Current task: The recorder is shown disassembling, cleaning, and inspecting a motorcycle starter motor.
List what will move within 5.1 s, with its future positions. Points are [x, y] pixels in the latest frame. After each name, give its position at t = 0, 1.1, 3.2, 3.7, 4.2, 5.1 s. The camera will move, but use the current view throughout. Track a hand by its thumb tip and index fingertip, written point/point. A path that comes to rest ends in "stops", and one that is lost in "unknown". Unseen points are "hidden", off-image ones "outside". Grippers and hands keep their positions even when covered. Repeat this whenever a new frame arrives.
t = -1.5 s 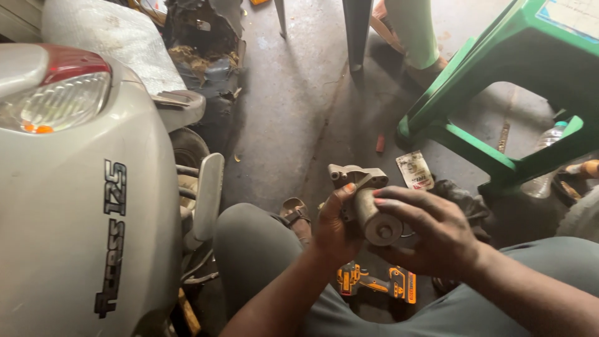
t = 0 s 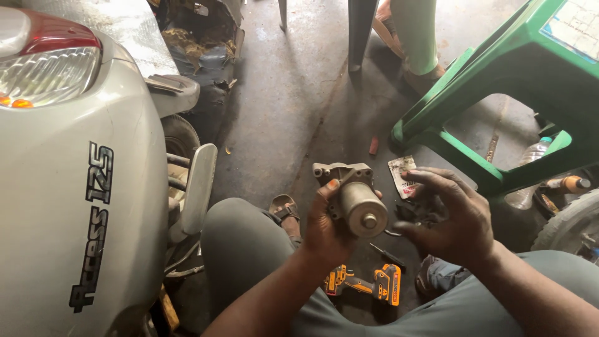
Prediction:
metal starter motor with cable: [356, 199] [254, 160] hidden hidden [248, 162] [324, 175]
small metal bolt: hidden [371, 187] [371, 187] [381, 195] hidden hidden
left hand: [331, 181]/[362, 176] [224, 148]/[261, 129] unknown
right hand: [393, 229]/[412, 173] [416, 172]/[416, 162] [391, 186]/[389, 188] [376, 198]/[380, 201] [471, 209]/[483, 218] [402, 148]/[398, 151]

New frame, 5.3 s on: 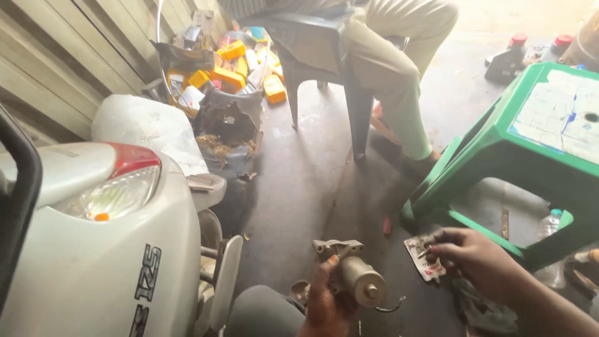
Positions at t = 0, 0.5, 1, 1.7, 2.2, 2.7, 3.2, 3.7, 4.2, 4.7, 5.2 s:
metal starter motor with cable: [354, 274] [356, 281] [364, 279] [351, 269] [319, 245] [332, 235] [349, 227] [347, 229] [346, 230] [331, 230] [324, 228]
small metal bolt: [423, 253] [380, 258] hidden hidden hidden [366, 280] [337, 249] [333, 249] [331, 250] hidden hidden
left hand: [332, 258]/[350, 248] [333, 257]/[362, 257] [341, 264]/[362, 261] [327, 255]/[347, 247] [296, 238]/[312, 226] [302, 233]/[321, 221] [319, 229]/[330, 222] [317, 232]/[321, 225] [317, 231]/[322, 226] [300, 233]/[320, 220] [298, 230]/[321, 223]
right hand: [431, 246]/[426, 246] [396, 264]/[390, 258] [384, 261]/[379, 256] [386, 268]/[377, 265] [367, 314]/[368, 313] [367, 284]/[361, 279] [342, 257]/[344, 244] [339, 257]/[338, 246] [338, 255]/[335, 247] [364, 273]/[357, 252] [380, 260]/[366, 249]

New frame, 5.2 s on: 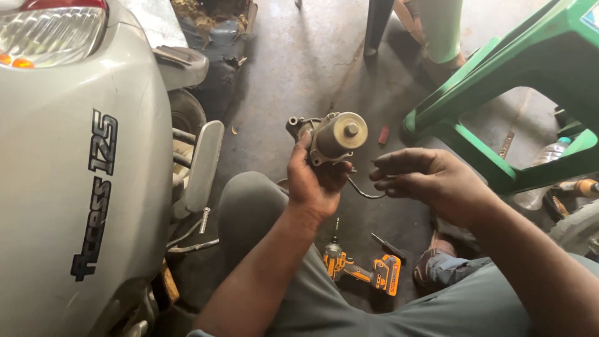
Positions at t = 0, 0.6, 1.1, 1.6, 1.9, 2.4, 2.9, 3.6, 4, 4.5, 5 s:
metal starter motor with cable: [334, 136] [336, 136] [347, 146] [348, 153] [351, 155] [355, 158] stops
left hand: [303, 133]/[331, 130] [304, 134]/[332, 131] [312, 140]/[337, 135] [318, 147]/[348, 144] [324, 146]/[349, 144] [325, 148]/[350, 146] stops
right hand: [395, 177]/[379, 165] [407, 159]/[387, 153] [369, 161]/[371, 151] [365, 173]/[369, 163] [372, 178]/[370, 168] [370, 183]/[372, 171] [368, 182]/[375, 169] [369, 182]/[378, 166] [369, 182]/[378, 167] stops

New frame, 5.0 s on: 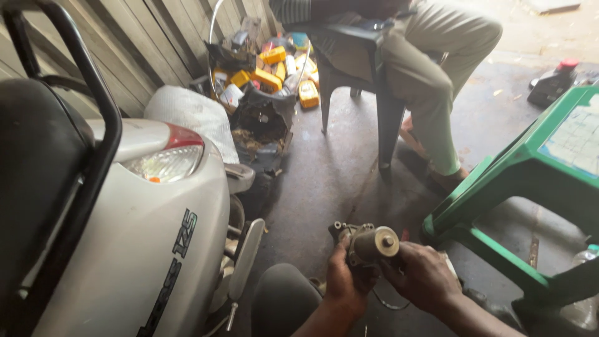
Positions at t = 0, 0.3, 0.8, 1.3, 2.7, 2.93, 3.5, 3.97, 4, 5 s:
metal starter motor with cable: [371, 244] [371, 243] [372, 243] [372, 242] [372, 242] [368, 239] [373, 246] [318, 234] [313, 235] [277, 231]
left hand: [343, 237]/[365, 234] [344, 234]/[366, 233] [343, 234]/[365, 234] [345, 236]/[365, 233] [344, 233]/[364, 232] [342, 231]/[360, 225] [342, 232]/[355, 225] [288, 228]/[307, 222] [282, 229]/[301, 222] [253, 220]/[271, 211]
right hand: [382, 263]/[386, 254] [383, 262]/[388, 248] [384, 264]/[388, 252] [380, 263]/[386, 253] [382, 261]/[384, 249] [380, 260]/[388, 251] [378, 258]/[377, 249] [417, 236]/[425, 229] [420, 239]/[428, 231] outside

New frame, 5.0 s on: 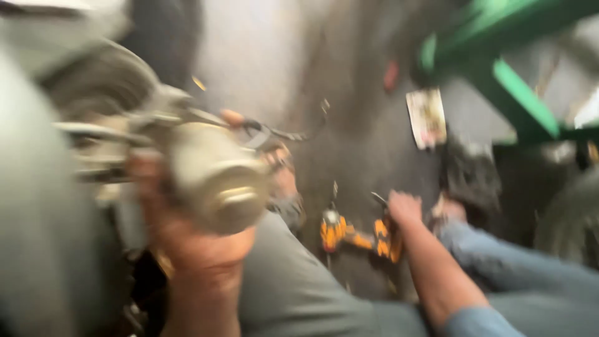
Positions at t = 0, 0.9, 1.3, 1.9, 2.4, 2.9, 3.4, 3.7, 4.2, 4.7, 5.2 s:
metal starter motor with cable: [206, 168] [345, 166] [369, 175] [373, 178] [369, 183] [369, 189] [375, 197] stops
black-handled screwdriver: [387, 203] [550, 276] [424, 300] [421, 290] [420, 305] [402, 237] [399, 232] [396, 234] [390, 220] [402, 238] [401, 236]
left hand: [137, 164]/[183, 123] [300, 155]/[299, 119] [332, 161]/[322, 125] [341, 162]/[327, 127] [335, 167]/[322, 129] [348, 172]/[335, 145] [357, 183]/[341, 154] [357, 184]/[337, 155] stops
right hand: [389, 207]/[394, 199] [540, 268]/[566, 223] [425, 296]/[423, 271] [422, 281]/[421, 261] [422, 288]/[423, 271] [409, 246]/[419, 209] [403, 241]/[417, 213] [411, 235]/[421, 226] [401, 223]/[409, 224] [394, 240]/[411, 218] [401, 249]/[414, 221]

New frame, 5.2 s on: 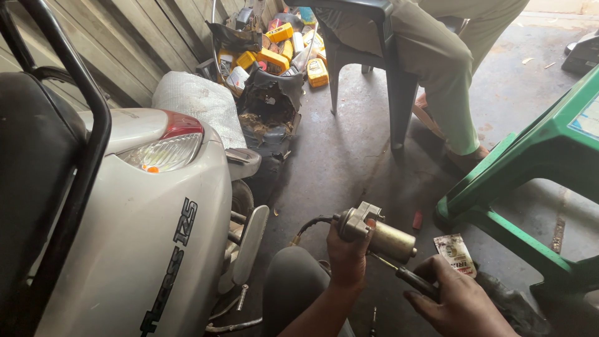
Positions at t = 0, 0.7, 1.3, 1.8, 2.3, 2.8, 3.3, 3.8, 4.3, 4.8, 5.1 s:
right hand: [411, 293]/[421, 277] [415, 282]/[423, 292] [408, 283]/[416, 290] [416, 288]/[409, 285] [411, 296]/[408, 271] [410, 294]/[407, 266] [408, 291]/[414, 269] [410, 292]/[413, 271] [408, 297]/[412, 274] [408, 296]/[412, 274] [415, 280]/[406, 291]

